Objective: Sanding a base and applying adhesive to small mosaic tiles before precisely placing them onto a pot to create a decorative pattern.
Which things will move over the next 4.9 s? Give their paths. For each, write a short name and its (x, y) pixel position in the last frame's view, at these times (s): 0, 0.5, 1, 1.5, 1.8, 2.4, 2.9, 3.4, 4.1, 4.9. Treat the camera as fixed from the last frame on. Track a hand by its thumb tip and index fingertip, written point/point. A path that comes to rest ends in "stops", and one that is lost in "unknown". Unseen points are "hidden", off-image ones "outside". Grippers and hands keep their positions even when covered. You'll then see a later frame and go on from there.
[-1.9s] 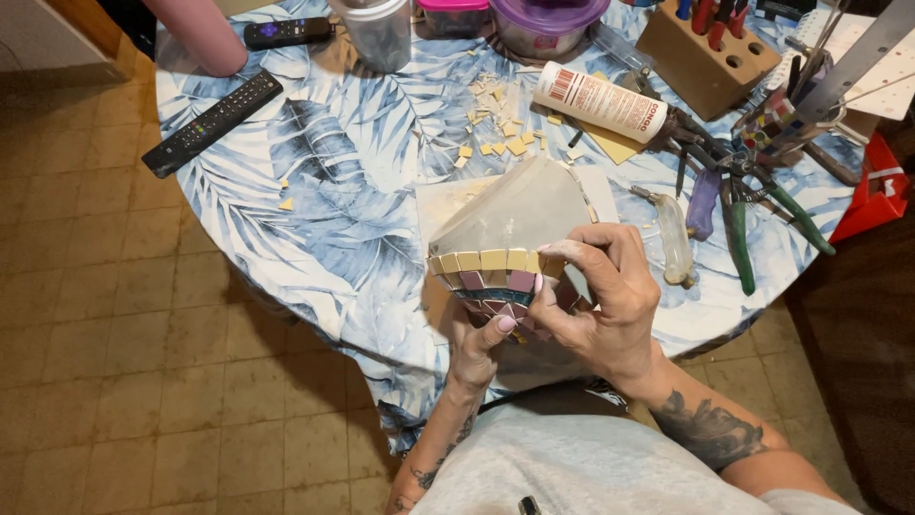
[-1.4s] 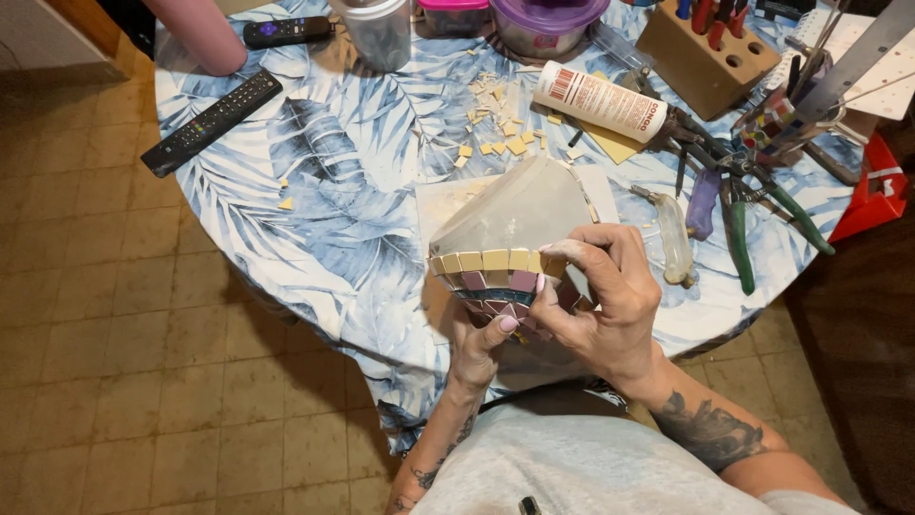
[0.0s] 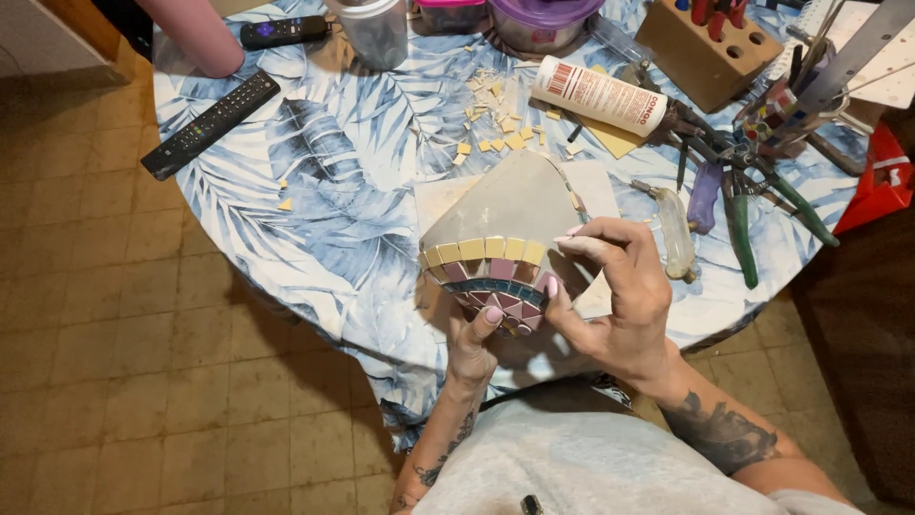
mosaic-tiled gray pot: (505, 240) (506, 242) (509, 244) (513, 243) (512, 244) (517, 242) (513, 246) (503, 269) (496, 271) (499, 251)
yellow square tile: hidden hidden hidden hidden hidden hidden hidden hidden (537, 84) (604, 250)
left hand: (508, 309)/(486, 257) (511, 318)/(486, 274) (502, 329)/(478, 286) (512, 327)/(490, 281) (513, 320)/(494, 275) (506, 330)/(490, 287) (504, 313)/(483, 264) (486, 333)/(476, 294) (479, 338)/(459, 291) (507, 339)/(492, 324)
right hand: (553, 273)/(565, 241) (555, 272)/(557, 248) (566, 294)/(569, 267) (549, 299)/(560, 277) (548, 300)/(554, 278) (616, 257)/(617, 205) (623, 114)/(614, 109) (592, 111)/(579, 112) (545, 110)/(534, 99) (619, 257)/(599, 232)

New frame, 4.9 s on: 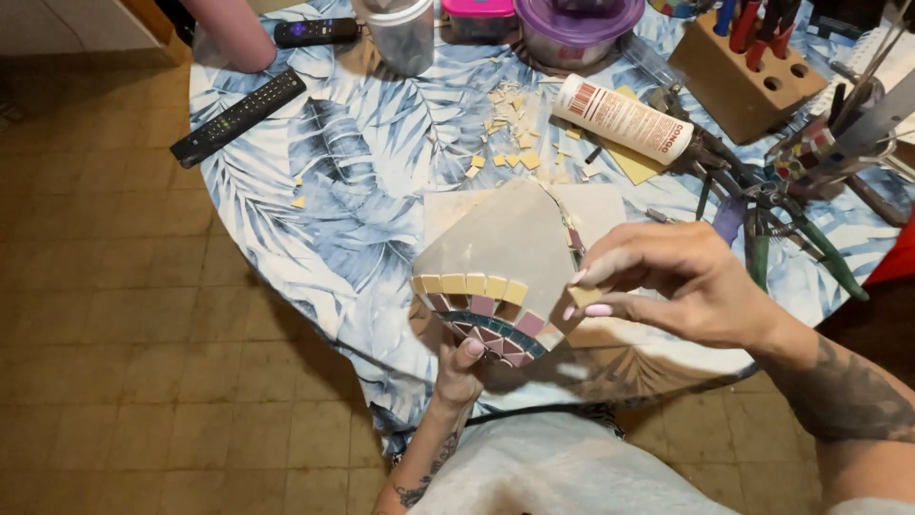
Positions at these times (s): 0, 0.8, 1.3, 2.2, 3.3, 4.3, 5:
yellow square tile: (583, 296) (534, 302) (529, 303) (531, 300) (536, 295) (535, 301) (552, 313)
left hand: (498, 360)/(480, 346) (497, 363)/(477, 341) (488, 348)/(486, 316) (481, 341)/(479, 341) (481, 338)/(486, 308) (482, 338)/(490, 296) (478, 348)/(467, 316)
right hand: (598, 305)/(580, 277) (544, 316)/(543, 286) (553, 322)/(541, 306) (551, 313)/(550, 299) (559, 311)/(565, 276) (550, 314)/(538, 289) (566, 327)/(559, 312)

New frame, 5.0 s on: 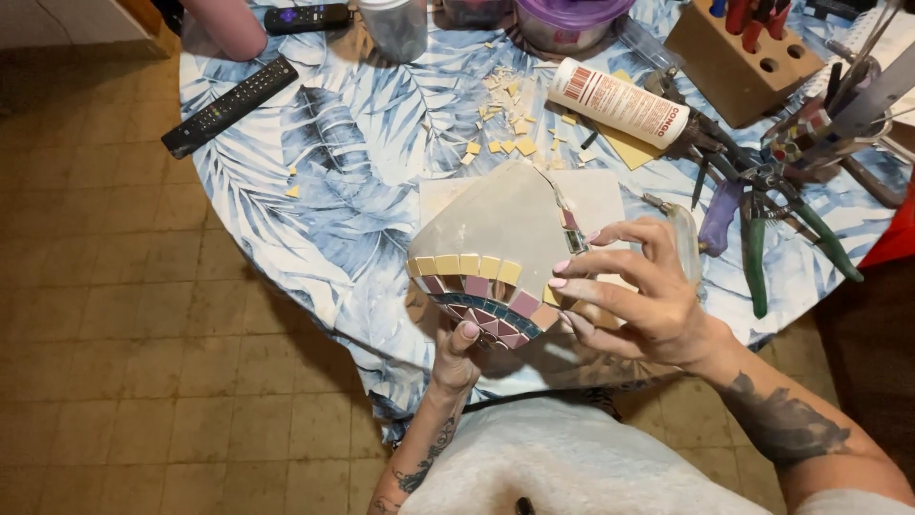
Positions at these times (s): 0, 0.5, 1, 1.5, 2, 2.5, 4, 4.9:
mosaic-tiled gray pot: (496, 253) (496, 251) (506, 250) (499, 257) (408, 141) (327, 101) (338, 93) (338, 103)
yellow square tile: (552, 295) (561, 295) (618, 296) (608, 294) (598, 291) stops
left hand: (476, 335)/(465, 303) (477, 329)/(467, 296) (484, 329)/(472, 292) (483, 328)/(471, 287) (423, 266)/(397, 206) (351, 202)/(324, 157) (341, 226)/(271, 181) (396, 192)/(288, 152)
right hand: (566, 308)/(559, 292) (572, 303)/(569, 291) (608, 310)/(612, 279) (559, 268)/(552, 247) (493, 203)/(465, 142) (408, 144)/(357, 78) (430, 110)/(433, 117) (367, 21)/(338, 35)

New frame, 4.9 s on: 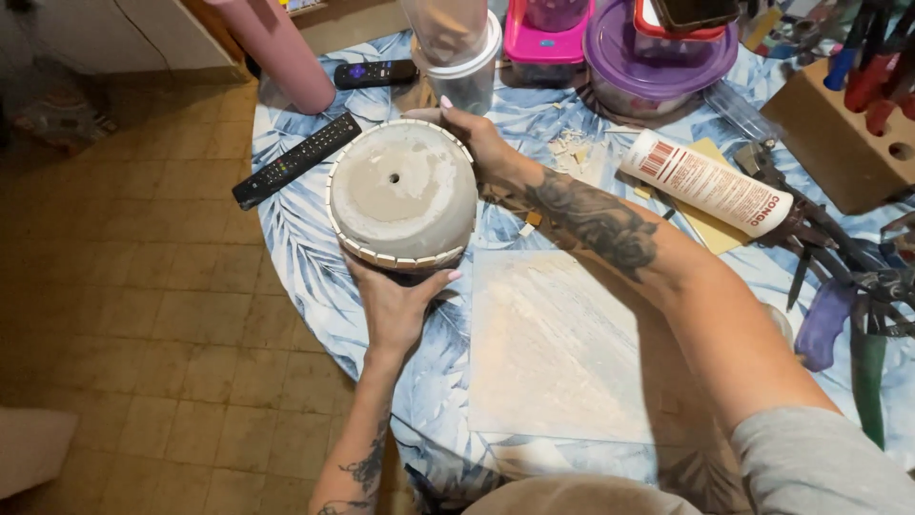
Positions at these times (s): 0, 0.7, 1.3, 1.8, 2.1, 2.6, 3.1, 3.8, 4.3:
mosaic-tiled gray pot: (403, 196) (396, 202) (434, 272) (424, 301) (389, 285) (432, 293) (387, 289) (449, 295) (508, 326)
white glue bottle: (711, 186) (711, 186) (711, 186) (711, 186) (711, 186) (725, 88) (748, 265) (636, 215) (714, 227)
left hand: (455, 283)/(350, 233) (461, 272)/(346, 241) (461, 339)/(444, 307) (462, 352)/(457, 338) (475, 330)/(477, 326) (423, 345)/(457, 352) (424, 379)/(403, 346) (457, 359)/(456, 357) (497, 375)/(503, 360)
right hand: (438, 100)/(408, 110) (423, 101)/(417, 130) (480, 112)/(476, 180) (471, 170)/(472, 202) (574, 151)/(574, 122) (698, 189)/(737, 146) (804, 421)/(717, 238) (680, 309)/(560, 249) (783, 346)/(667, 255)

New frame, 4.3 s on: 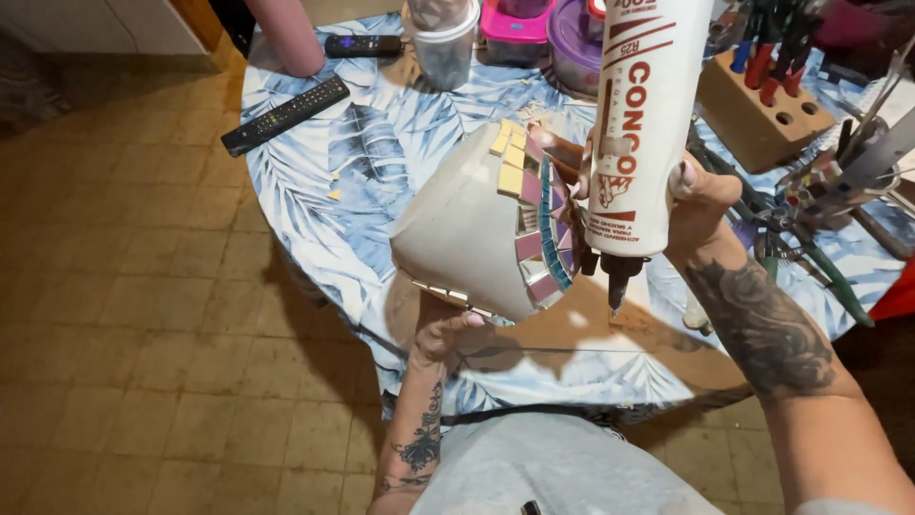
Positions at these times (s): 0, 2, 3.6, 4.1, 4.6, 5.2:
mosaic-tiled gray pot: (486, 222) (486, 238) (459, 246) (400, 259) (366, 265) (432, 255)
white glue bottle: (643, 122) (733, 332) (741, 110) (632, 117) (637, 135) (637, 135)
left hand: (468, 319)/(474, 305) (462, 327)/(439, 269) (449, 347)/(430, 324) (434, 322)/(418, 295) (388, 333)/(371, 306) (406, 352)/(389, 324)
right hand: (686, 177)/(610, 129) outside/(906, 498) (721, 124)/(740, 102) (595, 161)/(618, 135) (470, 152)/(477, 143) (556, 174)/(553, 165)

